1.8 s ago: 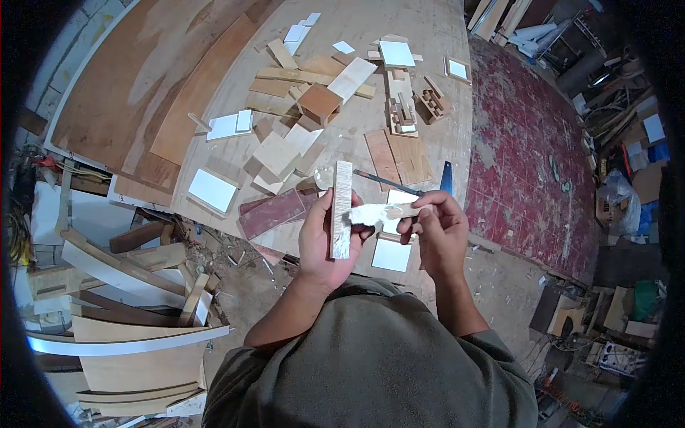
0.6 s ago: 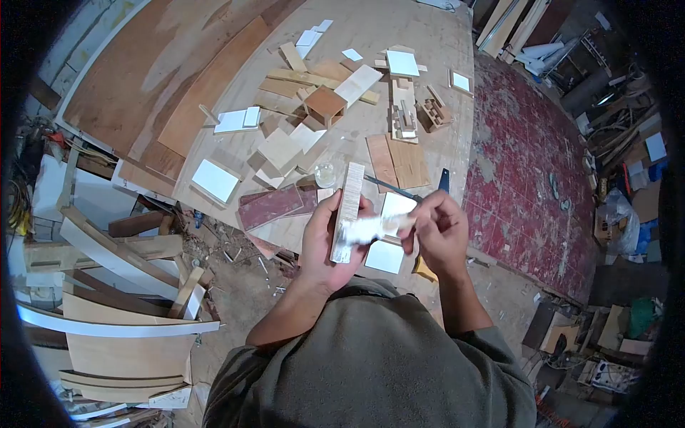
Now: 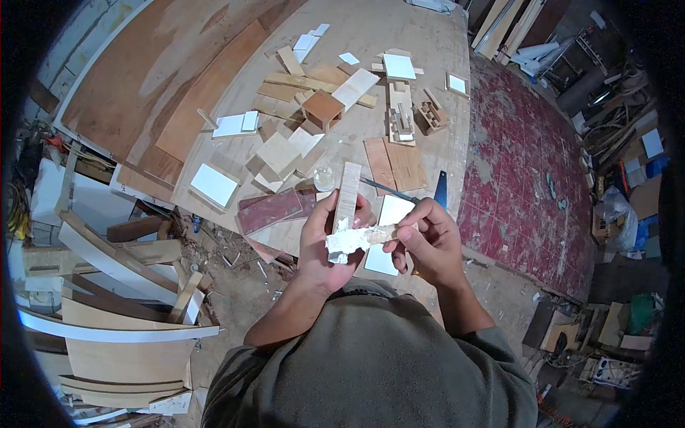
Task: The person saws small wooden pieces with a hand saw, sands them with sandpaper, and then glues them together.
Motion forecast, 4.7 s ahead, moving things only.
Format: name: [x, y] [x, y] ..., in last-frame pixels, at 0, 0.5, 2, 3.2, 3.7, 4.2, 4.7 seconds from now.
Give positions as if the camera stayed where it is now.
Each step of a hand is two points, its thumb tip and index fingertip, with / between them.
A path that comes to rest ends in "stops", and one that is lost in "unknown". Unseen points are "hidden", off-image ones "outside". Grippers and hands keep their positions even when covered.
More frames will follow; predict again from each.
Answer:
narrow plywood strip: [346, 212] [342, 210] [331, 224] [321, 232] [329, 227] [333, 223] [343, 220]
glue-coated wooden spreader stick: [366, 236] [362, 238] [361, 216] [354, 238] [350, 238] [364, 227] [374, 224]
left hand: [332, 190]/[361, 202] [327, 193]/[352, 200] [319, 199]/[343, 203] [309, 210]/[337, 213] [317, 206]/[344, 212] [324, 200]/[348, 199] [329, 199]/[357, 198]
right hand: [402, 231]/[402, 226] [401, 232]/[402, 222] [392, 207]/[389, 205] [392, 221]/[390, 220] [393, 219]/[390, 218] [395, 215]/[393, 213] [409, 216]/[408, 215]

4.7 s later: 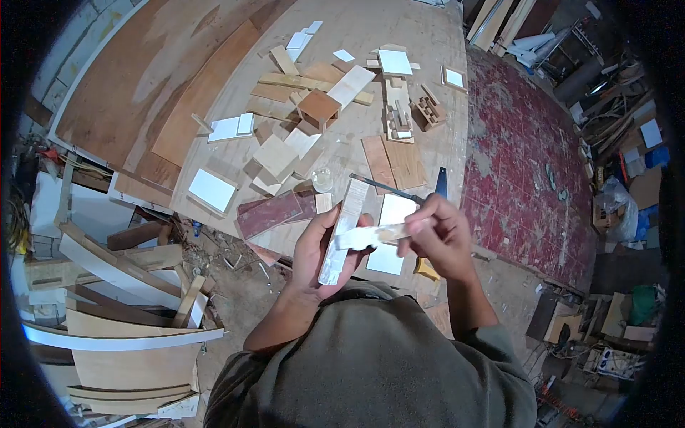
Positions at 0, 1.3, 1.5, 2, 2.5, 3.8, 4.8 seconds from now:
narrow plywood strip: [344, 230] [271, 188] [283, 189] [295, 187] [299, 185] [309, 156] [324, 188]
glue-coated wooden spreader stick: [376, 234] [325, 150] [321, 170] [322, 171] [321, 172] [332, 153] [344, 198]
left hand: [329, 209]/[357, 207] [262, 175]/[275, 179] [277, 182]/[287, 186] [287, 178]/[297, 183] [294, 177]/[304, 179] [299, 141]/[316, 145] [313, 165]/[336, 177]
right hand: [411, 226]/[410, 224] [336, 149]/[341, 147] [331, 167]/[337, 163] [323, 169]/[326, 167] [324, 173]/[324, 171] [359, 147]/[352, 146] [377, 199]/[373, 193]

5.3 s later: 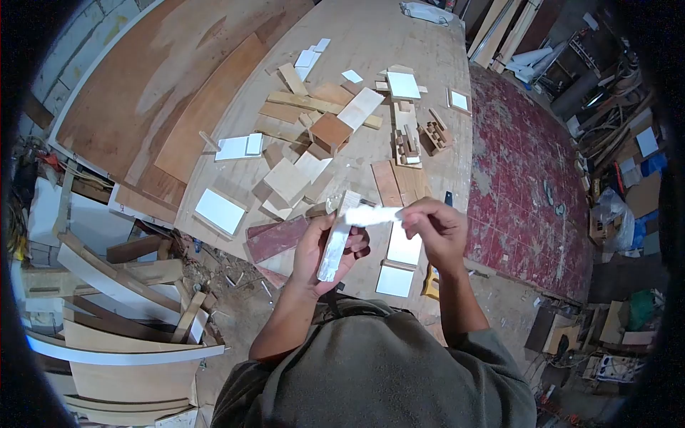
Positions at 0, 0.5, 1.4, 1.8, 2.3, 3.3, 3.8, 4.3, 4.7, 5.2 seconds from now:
narrow plywood strip: [339, 235] [296, 220] [320, 216] [321, 212] [315, 215] [322, 214] [318, 210] [329, 221] [352, 243] [389, 274]
glue-coated wooden spreader stick: [377, 215] [345, 195] [335, 198] [338, 199] [345, 194] [335, 199] [345, 192] [358, 199] [377, 228] [417, 251]
left hand: [329, 211]/[352, 227] [288, 210]/[300, 214] [309, 211]/[315, 213] [314, 204]/[324, 205] [308, 207]/[319, 210] [314, 204]/[325, 202] [314, 201]/[325, 202] [323, 204]/[337, 210] [345, 222]/[362, 230] [385, 251]/[401, 267]
right hand: [407, 217]/[401, 212] [359, 193]/[359, 194] [338, 198]/[339, 196] [340, 196]/[341, 195] [356, 183]/[356, 189] [336, 199]/[342, 200] [358, 184]/[359, 189] [381, 200]/[370, 194] [401, 235]/[395, 225] [443, 258]/[437, 254]

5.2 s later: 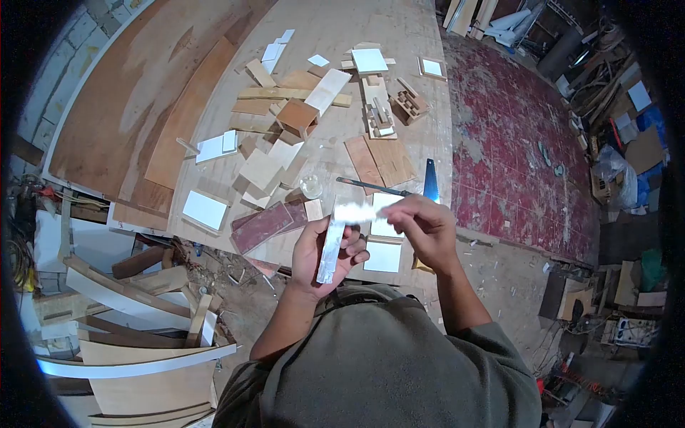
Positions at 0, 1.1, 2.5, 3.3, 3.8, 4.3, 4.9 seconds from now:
narrow plywood strip: [334, 241] [390, 268] [393, 261] [392, 255] [382, 255] [320, 235] [244, 221]
glue-coated wooden spreader stick: [361, 213] [408, 234] [401, 221] [398, 255] [391, 225] [350, 181] [313, 184]
left hand: [327, 217]/[344, 231] [382, 245]/[399, 263] [381, 238]/[400, 251] [379, 231]/[402, 234] [370, 235]/[393, 241] [309, 215]/[327, 230] [236, 209]/[247, 216]
right hand: [392, 217]/[384, 213] [458, 240]/[451, 238] [445, 222]/[437, 219] [447, 251]/[439, 249] [434, 223]/[426, 221] [372, 185]/[364, 183] [303, 177]/[309, 177]

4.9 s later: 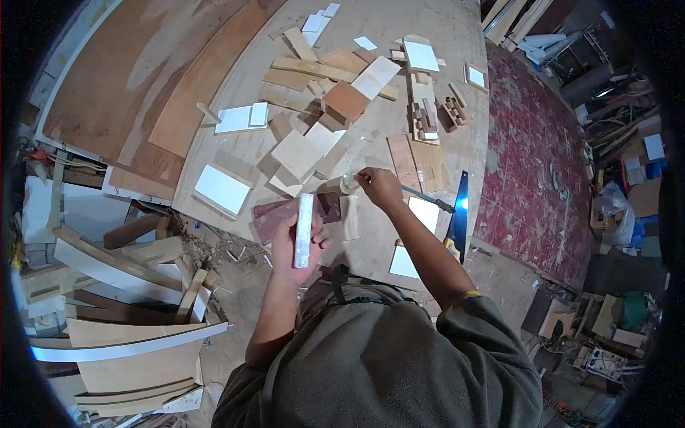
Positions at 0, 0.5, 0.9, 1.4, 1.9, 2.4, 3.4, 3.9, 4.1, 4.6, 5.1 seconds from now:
narrow plywood strip: [304, 230] [343, 223] [410, 265] [437, 297] [413, 275] [405, 275] stops
left hand: [295, 214]/[309, 225] [340, 208]/[345, 214] [410, 271]/[409, 259] [437, 304]/[442, 290] [393, 282]/[399, 267] [388, 279]/[395, 266] [387, 277]/[391, 270] [387, 279]/[388, 272] [388, 279]/[388, 273] [386, 279]/[387, 273] [381, 274]/[386, 268]
right hand: [355, 176]/[360, 175] [421, 181]/[419, 178] [428, 270]/[435, 250] [445, 301]/[448, 294] [426, 282]/[429, 273] [417, 280]/[421, 272] [416, 283]/[425, 279] [418, 282]/[427, 286] [418, 283]/[429, 284] [417, 282]/[426, 285] [415, 283]/[421, 282]

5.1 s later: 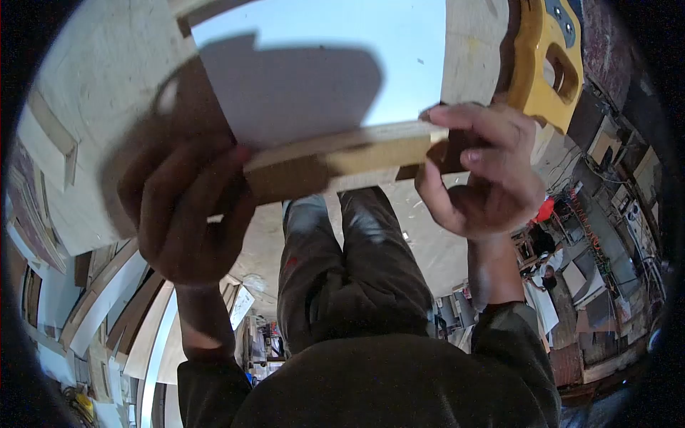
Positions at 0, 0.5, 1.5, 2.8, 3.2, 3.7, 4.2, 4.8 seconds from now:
narrow plywood strip: [342, 156] [347, 172] [331, 187] [346, 178] [349, 179] [354, 182] [352, 180] [364, 224]
left hand: [242, 176]/[235, 153] [240, 170]/[226, 143] [253, 172]/[223, 146] [247, 172]/[224, 149] [240, 175]/[223, 154] [247, 182]/[226, 162] [249, 181]/[230, 159] [240, 212]/[200, 182]
right hand: [420, 159]/[448, 162] [423, 146]/[465, 143] [434, 142]/[483, 135] [433, 142]/[476, 131] [430, 147]/[469, 132] [438, 141]/[484, 139] [437, 142]/[485, 142] [462, 180]/[511, 191]

